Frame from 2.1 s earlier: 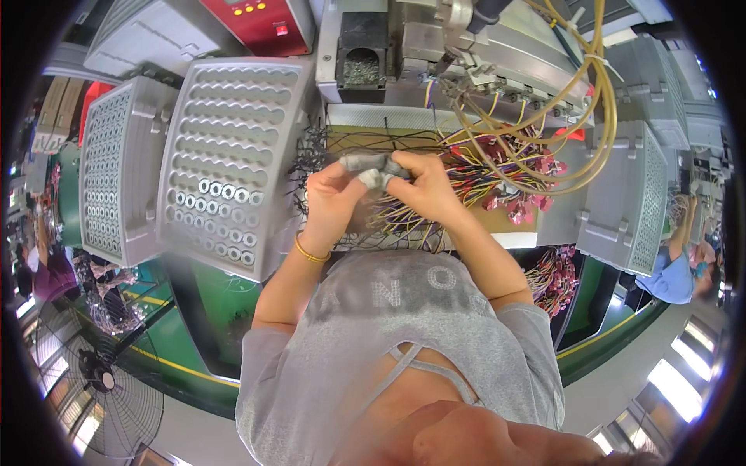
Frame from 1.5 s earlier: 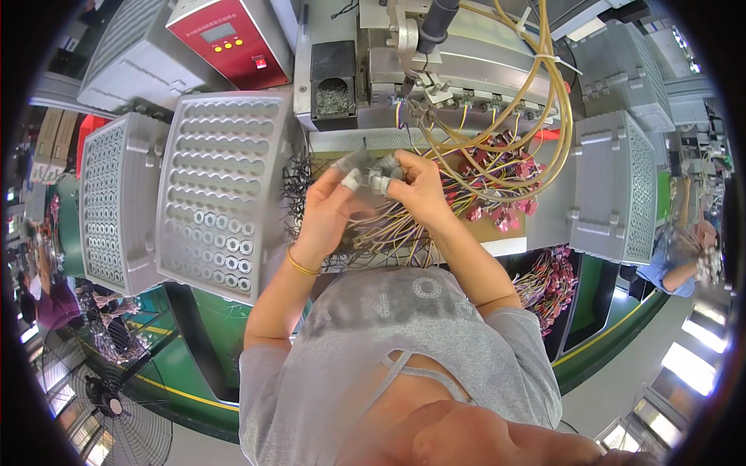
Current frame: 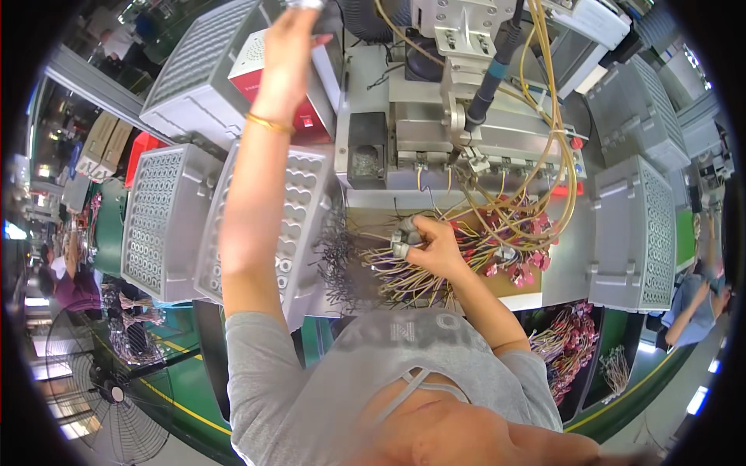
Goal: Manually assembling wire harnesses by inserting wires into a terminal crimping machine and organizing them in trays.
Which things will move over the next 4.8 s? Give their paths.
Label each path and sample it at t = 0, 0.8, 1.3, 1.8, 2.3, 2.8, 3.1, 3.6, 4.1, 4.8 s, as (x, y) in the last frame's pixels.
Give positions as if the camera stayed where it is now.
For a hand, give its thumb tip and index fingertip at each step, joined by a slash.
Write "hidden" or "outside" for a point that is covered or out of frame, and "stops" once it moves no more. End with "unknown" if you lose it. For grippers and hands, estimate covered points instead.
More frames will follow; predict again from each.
wire harness with small round circuit-board motor: (402, 238) (396, 242) (399, 244) (401, 253) (411, 252) (406, 250) (386, 235) (382, 241) hidden hidden
left hand: (310, 5)/(324, 3) outside (409, 111)/(404, 76) (434, 171)/(437, 137) outside outside outside outside (461, 179)/(460, 151) (418, 203)/(421, 180)
right hand: (398, 246)/(400, 233) (397, 251)/(395, 233) (398, 257)/(398, 238) (402, 269)/(401, 250) (403, 264)/(406, 247) (406, 266)/(405, 247) (387, 248)/(397, 233) (384, 255)/(393, 239) (575, 198)/(580, 194) (581, 208)/(586, 197)

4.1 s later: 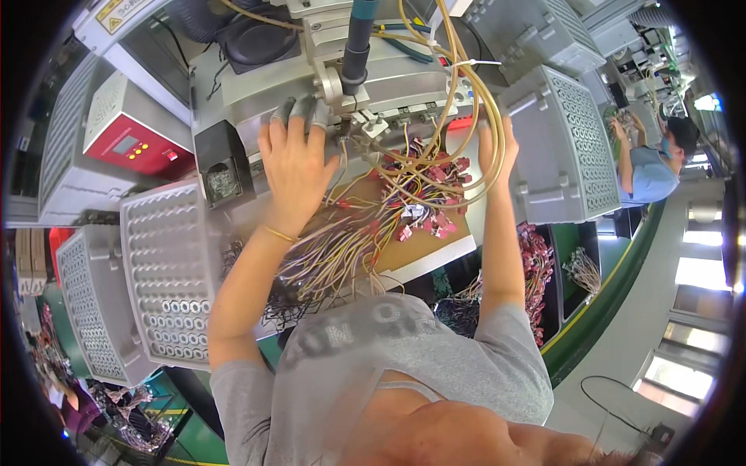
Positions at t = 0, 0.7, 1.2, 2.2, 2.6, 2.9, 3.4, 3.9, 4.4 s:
wire harness with small round circuit-board motor: (309, 145) (309, 145) (309, 145) (339, 132) (340, 133) (346, 131) stops
left hand: (332, 156)/(317, 127) (286, 204)/(277, 181) (300, 220)/(294, 201) (330, 147)/(323, 118) (341, 142)/(335, 114) stops
right hand: (476, 129)/(482, 122) (486, 138)/(488, 124) (325, 182)/(340, 181) (335, 205)/(338, 192) (339, 200)/(344, 192) (342, 198)/(350, 193) (342, 197)/(348, 191) (340, 198)/(342, 187) (345, 197)/(351, 193)

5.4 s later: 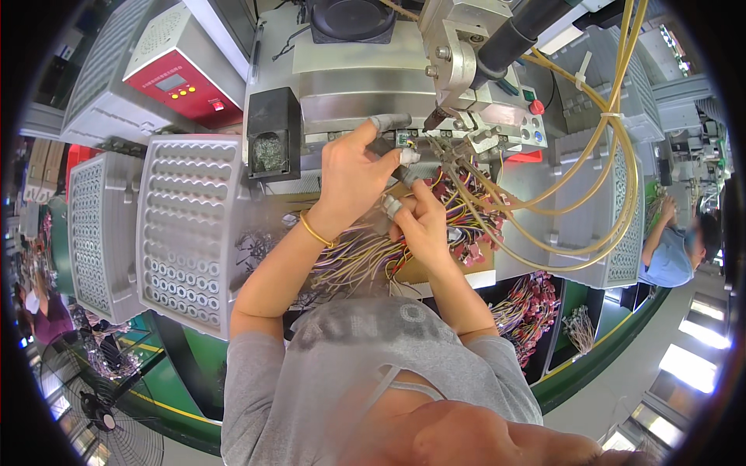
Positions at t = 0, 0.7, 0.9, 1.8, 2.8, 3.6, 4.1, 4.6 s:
wire harness with small round circuit-board motor: (407, 140) (419, 137) (419, 137) (392, 143) (286, 189) (299, 195) stops
wire harness with small round circuit-board motor: hidden hidden hidden hidden (410, 140) (399, 188) (392, 171) (417, 138)
left hand: (405, 154)/(400, 124) (411, 149)/(409, 127) (410, 150)/(410, 126) (389, 156)/(385, 125) (298, 200)/(294, 181) (386, 194)/(388, 171) (392, 189)/(386, 149) (399, 151)/(403, 101)
right hand: (394, 207)/(392, 189) (398, 206)/(399, 197) (398, 205)/(398, 196) (390, 206)/(395, 209) (412, 203)/(414, 176) (385, 222)/(392, 221) (426, 200)/(422, 176) (422, 202)/(416, 183)

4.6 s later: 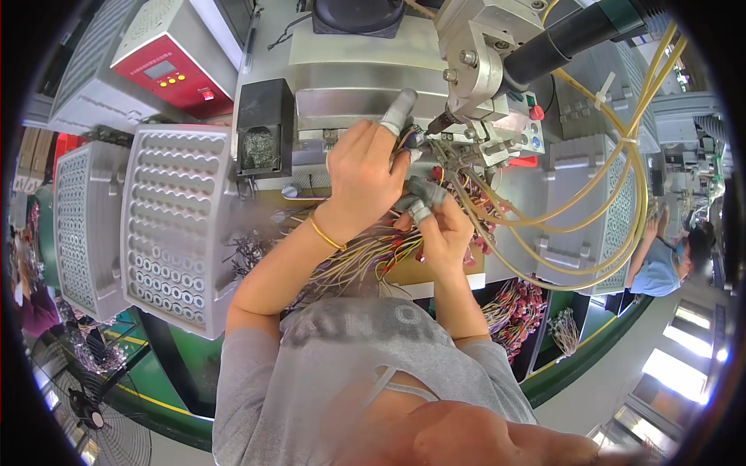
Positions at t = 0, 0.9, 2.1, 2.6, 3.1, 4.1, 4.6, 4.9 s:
wire harness with small round circuit-board motor: (416, 140) (419, 145) hidden hidden (306, 182) (306, 182) (306, 182) hidden
wire harness with small round circuit-board motor: (330, 143) (330, 143) (330, 143) (333, 168) (410, 141) (421, 136) (413, 140) (371, 170)
left hand: (397, 151)/(406, 100) (403, 154)/(416, 105) (321, 190)/(310, 165) (351, 167)/(328, 155) (394, 153)/(402, 125) (406, 150)/(411, 123) (401, 150)/(404, 123) (369, 180)/(358, 150)
right hand: (418, 206)/(412, 185) (416, 209)/(409, 186) (384, 206)/(376, 185) (395, 222)/(388, 200) (403, 223)/(395, 203) (398, 221)/(392, 203) (400, 222)/(393, 201) (437, 220)/(433, 201)

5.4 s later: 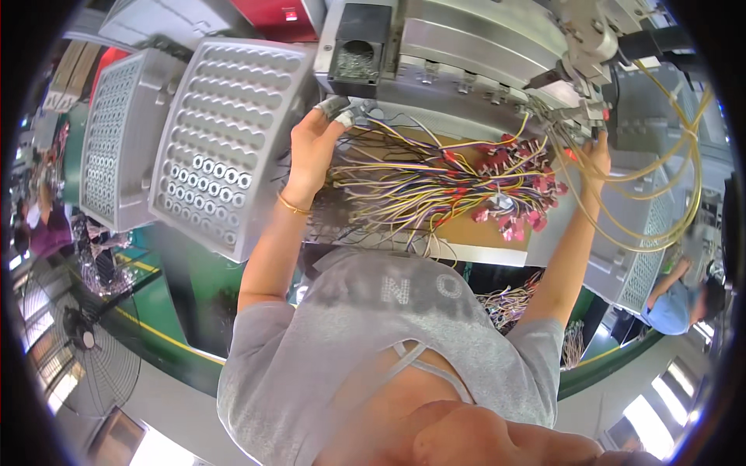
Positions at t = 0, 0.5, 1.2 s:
left hand: (343, 120)/(344, 102) (341, 139)/(340, 120) (332, 139)/(329, 125)

